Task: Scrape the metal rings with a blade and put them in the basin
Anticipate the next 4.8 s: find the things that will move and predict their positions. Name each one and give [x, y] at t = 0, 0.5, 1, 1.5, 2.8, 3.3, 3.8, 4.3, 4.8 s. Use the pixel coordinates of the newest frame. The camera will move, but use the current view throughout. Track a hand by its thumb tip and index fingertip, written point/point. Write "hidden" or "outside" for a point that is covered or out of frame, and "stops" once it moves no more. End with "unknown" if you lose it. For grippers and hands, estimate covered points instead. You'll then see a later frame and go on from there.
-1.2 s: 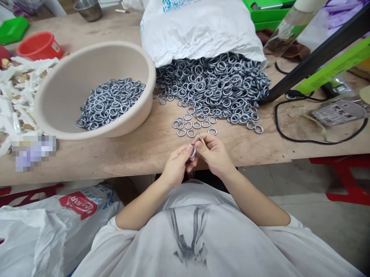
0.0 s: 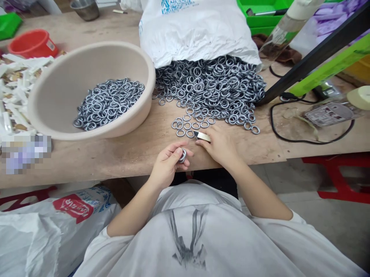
small blade with cream handle: [202, 136] [201, 143] [191, 155] [200, 129] [198, 136] [193, 147] [212, 132] [200, 144] [195, 152]
small bunch of metal rings: [182, 155] [192, 156] [186, 155] [187, 164] [186, 153] [188, 158] [174, 158] [192, 154] [185, 154]
left hand: [185, 148]/[188, 147] [195, 141]/[197, 155] [186, 137]/[185, 157] [190, 146]/[186, 165] [187, 139]/[186, 154] [192, 147]/[189, 161] [180, 141]/[181, 147] [195, 143]/[194, 156] [190, 142]/[187, 156]
right hand: [199, 140]/[198, 134] [191, 142]/[193, 147] [190, 157]/[197, 164] [195, 132]/[199, 141] [193, 141]/[194, 143] [195, 142]/[195, 155] [206, 134]/[209, 140] [191, 143]/[193, 151] [193, 151]/[195, 159]

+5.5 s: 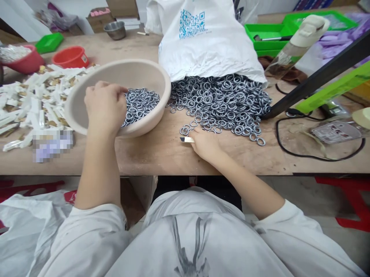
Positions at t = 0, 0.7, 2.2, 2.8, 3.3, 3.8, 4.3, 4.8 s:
small blade with cream handle: [187, 139] [211, 144] [195, 144] [195, 156] [199, 143] [182, 129] [203, 152] [203, 162]
bunch of metal rings: hidden [192, 151] [190, 155] [191, 152] [193, 159] [169, 156] [196, 159] [195, 159]
right hand: [192, 140]/[190, 139] [202, 148]/[203, 152] [188, 145]/[194, 156] [193, 155]/[197, 164] [197, 143]/[203, 155] [182, 133]/[184, 136] [199, 154]/[200, 157] [198, 164]/[210, 171]

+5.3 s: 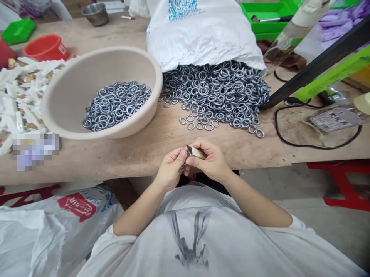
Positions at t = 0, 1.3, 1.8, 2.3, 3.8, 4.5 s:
small blade with cream handle: [195, 152] [195, 144] [204, 139] [195, 147] [192, 154] [188, 121]
bunch of metal rings: [184, 161] [186, 151] [183, 151] [182, 152] [185, 156] [167, 155]
left hand: [189, 150]/[188, 160] [186, 144]/[187, 152] [184, 142]/[182, 145] [189, 144]/[183, 150] [191, 146]/[185, 156] [172, 142]/[171, 145]
right hand: [185, 162]/[188, 155] [184, 145]/[188, 151] [195, 139]/[193, 149] [186, 148]/[189, 151] [190, 155]/[201, 164] [181, 127]/[184, 132]

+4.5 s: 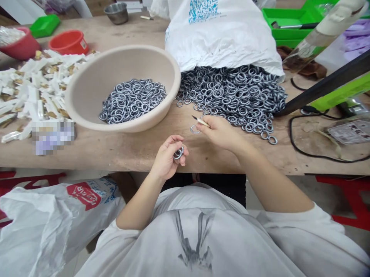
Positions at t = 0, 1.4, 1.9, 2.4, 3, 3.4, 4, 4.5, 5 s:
small blade with cream handle: [201, 122] [210, 121] [208, 137] [209, 150] [199, 147] [211, 128] [215, 137] [208, 154] [226, 130]
bunch of metal rings: [179, 153] [192, 156] [193, 153] [196, 154] [193, 157] [186, 156] [200, 156] [199, 157] [199, 161]
left hand: [186, 141]/[183, 143] [199, 143]/[198, 152] [193, 137]/[195, 145] [202, 142]/[197, 153] [203, 148]/[196, 158] [193, 148]/[194, 144] [207, 145]/[200, 154] [209, 145]/[200, 154] [208, 152]/[201, 160]
right hand: [194, 128]/[195, 133] [205, 125]/[208, 123] [198, 138]/[198, 145] [206, 152]/[211, 158] [201, 144]/[208, 155] [212, 130]/[214, 131] [205, 142]/[207, 145] [203, 155]/[215, 162] [216, 135]/[217, 137]

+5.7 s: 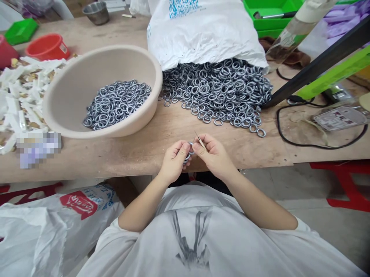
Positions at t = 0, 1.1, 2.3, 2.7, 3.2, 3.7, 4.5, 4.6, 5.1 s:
small blade with cream handle: [201, 142] [200, 114] [192, 151] [201, 117] [194, 133] [205, 138] [201, 116] [198, 114] [199, 139]
bunch of metal rings: [188, 154] [174, 155] [185, 156] [181, 159] [177, 154] [186, 157] [184, 162] [180, 161] [186, 151]
left hand: [190, 143]/[190, 152] [179, 144]/[182, 144] [188, 137]/[186, 149] [186, 144]/[185, 157] [177, 137]/[182, 146] [194, 144]/[190, 153] [192, 155]/[191, 161] [188, 152]/[190, 150] [188, 139]/[189, 143]
right hand: [192, 141]/[194, 145] [201, 116]/[202, 114] [186, 153]/[198, 159] [194, 119]/[198, 123] [183, 131]/[187, 138] [194, 142]/[200, 147] [196, 120]/[200, 120] [199, 117]/[202, 115] [187, 140]/[190, 145]

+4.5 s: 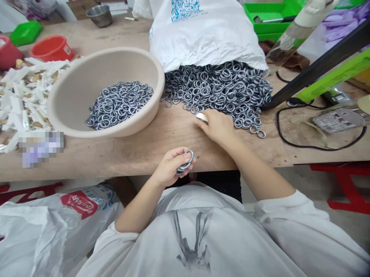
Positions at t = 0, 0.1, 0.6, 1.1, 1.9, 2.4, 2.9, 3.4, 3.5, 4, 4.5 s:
small blade with cream handle: [202, 117] [199, 115] [200, 139] [194, 148] [209, 131] [221, 129] [220, 130] [213, 137] [211, 139] [205, 142] [197, 150]
bunch of metal rings: [185, 162] [182, 161] [187, 151] [185, 154] hidden hidden hidden hidden hidden hidden hidden
metal ring: hidden hidden hidden hidden hidden hidden hidden [202, 141] [203, 143] [197, 145] [194, 145]
left hand: [194, 155]/[192, 161] [189, 152]/[191, 151] [189, 139]/[190, 144] [192, 141]/[189, 146] [105, 90]/[104, 94] [209, 103]/[208, 90] [199, 116]/[201, 111] [205, 136]/[204, 150] [203, 138]/[203, 150] [198, 140]/[197, 151] [196, 139]/[191, 153]
right hand: [197, 121]/[201, 121] [200, 118]/[203, 116] [189, 141]/[191, 146] [191, 152]/[196, 154] [206, 132]/[215, 143] [215, 131]/[216, 138] [218, 128]/[218, 137] [202, 137]/[204, 145] [197, 140]/[203, 142] [193, 146]/[193, 142] [193, 154]/[204, 161]

